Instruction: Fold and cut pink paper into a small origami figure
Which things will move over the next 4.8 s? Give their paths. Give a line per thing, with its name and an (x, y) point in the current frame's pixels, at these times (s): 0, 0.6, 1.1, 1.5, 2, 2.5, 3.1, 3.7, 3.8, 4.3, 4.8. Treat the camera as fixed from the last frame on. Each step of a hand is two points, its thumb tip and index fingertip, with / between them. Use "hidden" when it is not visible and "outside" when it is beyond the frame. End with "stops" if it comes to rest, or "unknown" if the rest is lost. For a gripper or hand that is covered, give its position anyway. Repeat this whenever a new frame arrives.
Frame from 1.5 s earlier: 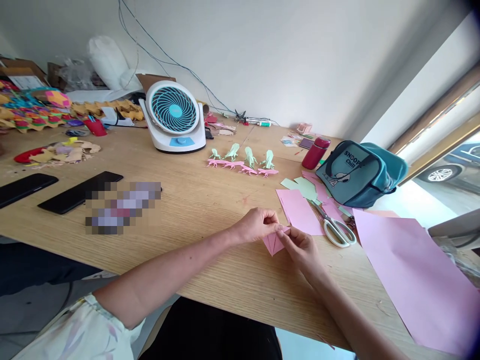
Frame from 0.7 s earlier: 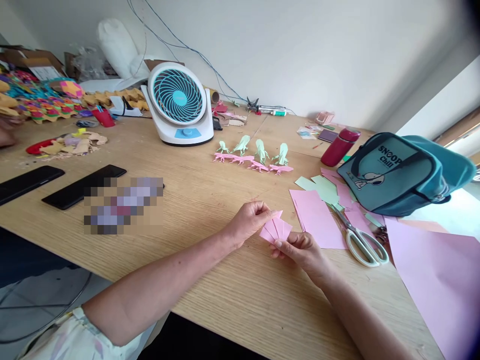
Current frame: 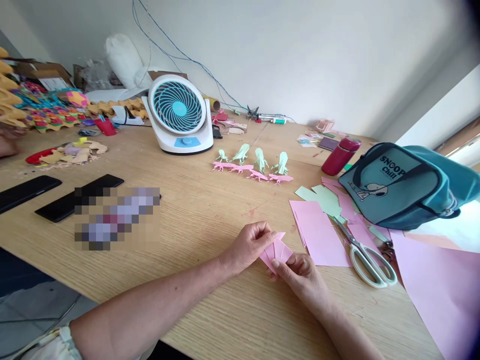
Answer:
small folded pink paper: (275, 253) (272, 267) (273, 267) (273, 267) (276, 263) (277, 266) (279, 264) (282, 261) (284, 260) (286, 258) (287, 254)
left hand: (283, 233)/(267, 243) (284, 243)/(268, 256) (286, 246)/(267, 256) (284, 246)/(264, 256) (283, 244)/(264, 255) (283, 247)/(264, 257) (281, 245)/(261, 255) (282, 245)/(261, 256) (282, 244)/(262, 255) (281, 244)/(268, 263) (286, 248)/(272, 262)
right hand: (268, 262)/(269, 281) (276, 252)/(282, 273) (278, 254)/(286, 278) (277, 255)/(285, 278) (267, 263)/(281, 279) (268, 264)/(279, 282) (271, 264)/(285, 278) (281, 254)/(281, 273) (283, 255)/(278, 269) (283, 253)/(279, 266) (287, 251)/(279, 260)

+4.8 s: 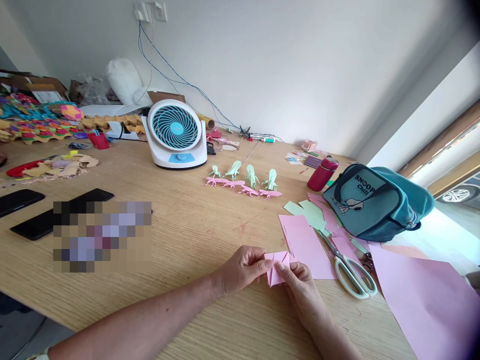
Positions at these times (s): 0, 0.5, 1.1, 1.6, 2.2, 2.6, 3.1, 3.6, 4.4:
small folded pink paper: (277, 268) (277, 266) (275, 262) (271, 266) (269, 265) (269, 261) (277, 257) (277, 262) (278, 256)
left hand: (276, 262)/(263, 277) (280, 271)/(272, 278) (285, 272)/(287, 268) (279, 270)/(264, 270) (279, 266)/(264, 270) (279, 263)/(269, 266) (274, 259)/(260, 266) (273, 263)/(259, 267) (274, 255)/(265, 263)
right hand: (277, 265)/(270, 275) (276, 263)/(270, 274) (277, 260)/(274, 263) (280, 260)/(279, 267) (277, 261)/(277, 270) (280, 258)/(279, 269) (291, 253)/(289, 266) (282, 256)/(282, 266) (287, 254)/(285, 264)

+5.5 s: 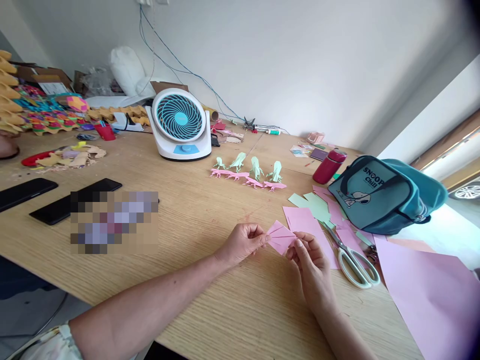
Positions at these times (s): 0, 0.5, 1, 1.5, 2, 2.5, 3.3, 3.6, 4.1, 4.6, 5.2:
small folded pink paper: (281, 238) (280, 241) (273, 245) (274, 244) (275, 246) (265, 247) (263, 246) (263, 246) (263, 247) stops
left hand: (274, 236)/(263, 244) (275, 237)/(264, 242) (272, 245)/(275, 245) (275, 243)/(274, 250) (275, 243)/(272, 253) (275, 244)/(267, 251) (279, 242)/(270, 250) (277, 239)/(269, 248) (278, 239)/(271, 249) (281, 245)/(273, 251) (281, 246)/(274, 251)
right hand: (297, 241)/(293, 238) (290, 245)/(285, 239) (283, 249)/(274, 245) (281, 252)/(278, 239) (280, 252)/(278, 240) (277, 256)/(273, 250) (282, 257)/(274, 256) stops

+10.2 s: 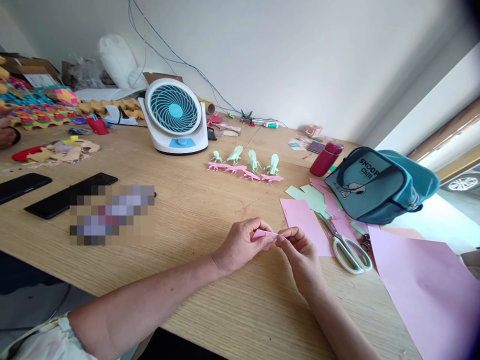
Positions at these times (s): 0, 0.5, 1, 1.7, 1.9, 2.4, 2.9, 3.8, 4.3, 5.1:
small folded pink paper: (265, 235) (264, 236) (264, 237) (265, 237) (264, 236) (264, 235) (266, 236) (268, 238) (270, 242) (269, 245)
right hand: (279, 236)/(281, 239) (277, 236)/(281, 229) (277, 237)/(282, 230) (276, 237)/(278, 229) (275, 237)/(276, 240) (276, 236)/(276, 241) (277, 236)/(276, 241) (278, 236)/(278, 239) (277, 236)/(277, 237) (272, 239)/(272, 244)

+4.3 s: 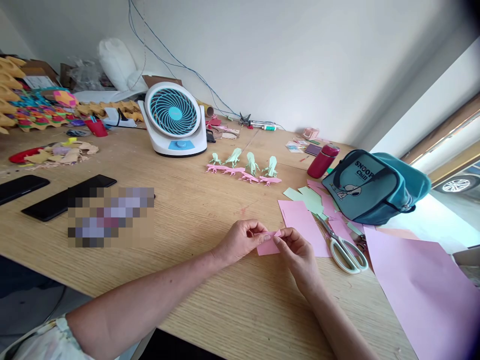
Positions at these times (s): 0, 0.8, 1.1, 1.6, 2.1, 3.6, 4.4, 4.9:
small folded pink paper: (269, 243) (268, 246) (269, 247) (274, 244) (270, 248) stops
right hand: (275, 237)/(275, 237) (270, 240)/(270, 245) (270, 240)/(270, 246) (273, 241)/(273, 247) (269, 245)/(270, 251) (274, 242)/(268, 244) (273, 242)/(268, 242) (274, 241)/(271, 244)

